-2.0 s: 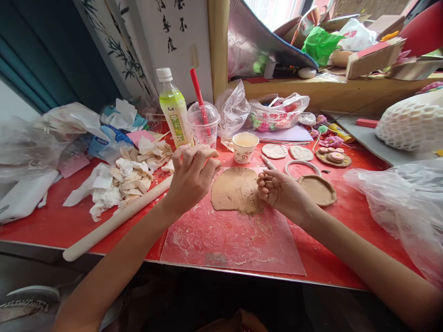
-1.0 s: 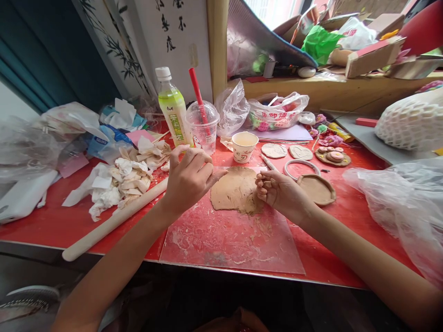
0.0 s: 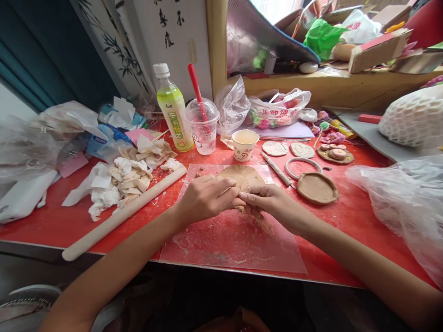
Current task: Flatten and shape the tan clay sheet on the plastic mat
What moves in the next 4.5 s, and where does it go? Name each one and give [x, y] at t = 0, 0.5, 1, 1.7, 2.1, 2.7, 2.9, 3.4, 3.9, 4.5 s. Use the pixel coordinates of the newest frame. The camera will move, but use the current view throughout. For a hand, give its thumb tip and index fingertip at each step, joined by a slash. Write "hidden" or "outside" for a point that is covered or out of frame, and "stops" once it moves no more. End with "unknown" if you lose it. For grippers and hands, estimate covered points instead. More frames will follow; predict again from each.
left hand: [242, 203]/[234, 194] [238, 196]/[237, 189] [237, 196]/[237, 191] [234, 187]/[235, 181] [230, 184]/[233, 180] [231, 184]/[233, 181] [232, 186]/[233, 180] [229, 181]/[231, 177] [227, 181]/[233, 175] [233, 185]/[226, 180]
right hand: [238, 195]/[247, 210] [241, 190]/[250, 206] [241, 192]/[243, 202] [264, 170]/[267, 178] [270, 169]/[270, 171] [261, 168]/[254, 158] [265, 163]/[253, 162] [259, 169]/[249, 168] [259, 169]/[250, 171] [258, 169]/[251, 172]

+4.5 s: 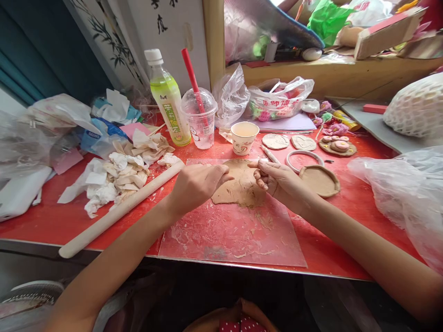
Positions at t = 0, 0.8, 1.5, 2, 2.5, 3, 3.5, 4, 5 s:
small lump of tan clay: hidden hidden hidden hidden hidden [251, 181] [257, 159] [248, 166] [245, 169]
left hand: [232, 179]/[225, 174] [223, 174]/[234, 167] [223, 174]/[230, 169] [227, 176]/[225, 175] [231, 179]/[222, 178] [228, 177]/[227, 174] [225, 176]/[234, 168] [233, 194]/[257, 184] [236, 205]/[266, 200]
right hand: [258, 162]/[250, 166] [257, 165]/[249, 168] [254, 167]/[248, 171] [253, 168]/[248, 173] [252, 169]/[247, 174] [250, 171]/[245, 177] [286, 139]/[256, 148] [297, 143]/[249, 148] [295, 146]/[244, 148]

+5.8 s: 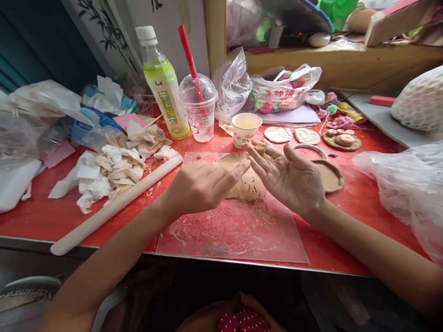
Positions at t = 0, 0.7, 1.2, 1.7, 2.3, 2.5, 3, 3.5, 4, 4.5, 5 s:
small lump of tan clay: [260, 148] [252, 154] [251, 153] [248, 163] hidden hidden hidden hidden hidden hidden hidden
left hand: [228, 178]/[248, 165] [208, 141]/[215, 157] [200, 134]/[208, 154] [227, 153]/[229, 166] [233, 161]/[237, 156] [238, 167]/[237, 166] [247, 188]/[248, 184] [247, 208]/[272, 194] [244, 205]/[268, 193] [246, 203]/[268, 192] [243, 200]/[265, 189]
right hand: [283, 142]/[259, 142] [298, 136]/[254, 144] [299, 135]/[254, 143] [273, 151]/[248, 153] [241, 188]/[235, 186] [238, 188]/[239, 190] [229, 179]/[227, 183] [236, 173]/[236, 176] [238, 172]/[241, 177] [239, 177]/[242, 180] [240, 179]/[243, 180]

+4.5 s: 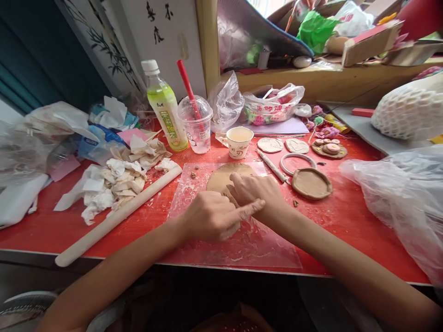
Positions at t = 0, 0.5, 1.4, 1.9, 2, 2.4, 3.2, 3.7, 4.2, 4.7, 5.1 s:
left hand: [240, 211]/[259, 200] [237, 208]/[257, 197] [237, 209]/[259, 196] [235, 203]/[256, 184] [239, 203]/[255, 185] [242, 199]/[252, 181] [251, 247]/[247, 227] [249, 243]/[247, 225] [245, 236]/[245, 228] [238, 203]/[238, 202] [225, 181]/[228, 172]
right hand: [235, 186]/[238, 189] [235, 188]/[239, 189] [234, 187]/[240, 190] [239, 190]/[238, 191] [239, 192]/[236, 195] [237, 192]/[235, 195] [237, 178]/[238, 174] [239, 178]/[239, 174] [239, 176]/[241, 170] [234, 169]/[229, 182] [226, 179]/[226, 189]

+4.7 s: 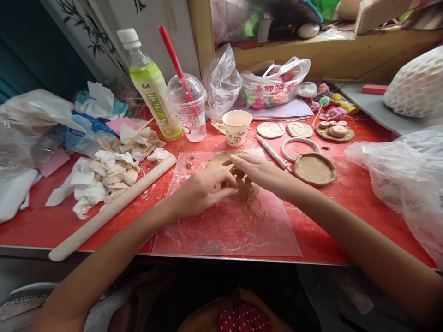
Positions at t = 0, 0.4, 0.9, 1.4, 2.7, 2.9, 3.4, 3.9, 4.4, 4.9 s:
left hand: [235, 192]/[235, 191] [221, 170]/[223, 160] [218, 166]/[218, 168] [218, 162]/[219, 163] [221, 168]/[221, 168] [217, 164]/[218, 163] [215, 162]/[219, 161] [210, 161]/[224, 152] [213, 163]/[221, 156] [213, 163]/[221, 161]
right hand: [230, 157]/[226, 171] [222, 168]/[222, 179] [226, 163]/[227, 176] [227, 163]/[223, 175] [223, 162]/[222, 179] [228, 155]/[224, 176] stops

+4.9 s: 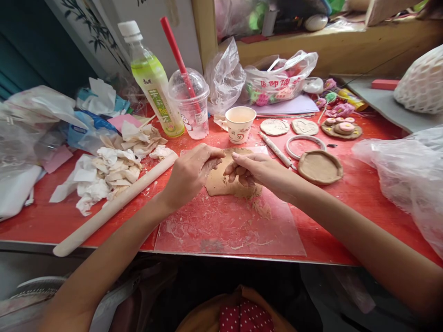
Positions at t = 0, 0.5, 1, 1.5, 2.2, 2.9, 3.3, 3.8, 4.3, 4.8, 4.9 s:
left hand: [216, 161]/[224, 158] [222, 164]/[224, 158] [222, 165]/[224, 163] [226, 167]/[220, 165] [233, 172]/[219, 169] [230, 170]/[215, 174] [232, 173]/[219, 175] [234, 182]/[243, 177] [254, 207]/[256, 195] [247, 208]/[257, 187] [247, 210]/[259, 193]
right hand: [230, 153]/[226, 175] [230, 154]/[226, 177] [229, 155]/[226, 177] [229, 157]/[226, 178] [227, 160]/[227, 180] [228, 164]/[225, 182] [235, 167]/[244, 181] [233, 177]/[234, 184] [227, 190]/[229, 195] [231, 187]/[231, 188] [231, 187]/[233, 189]

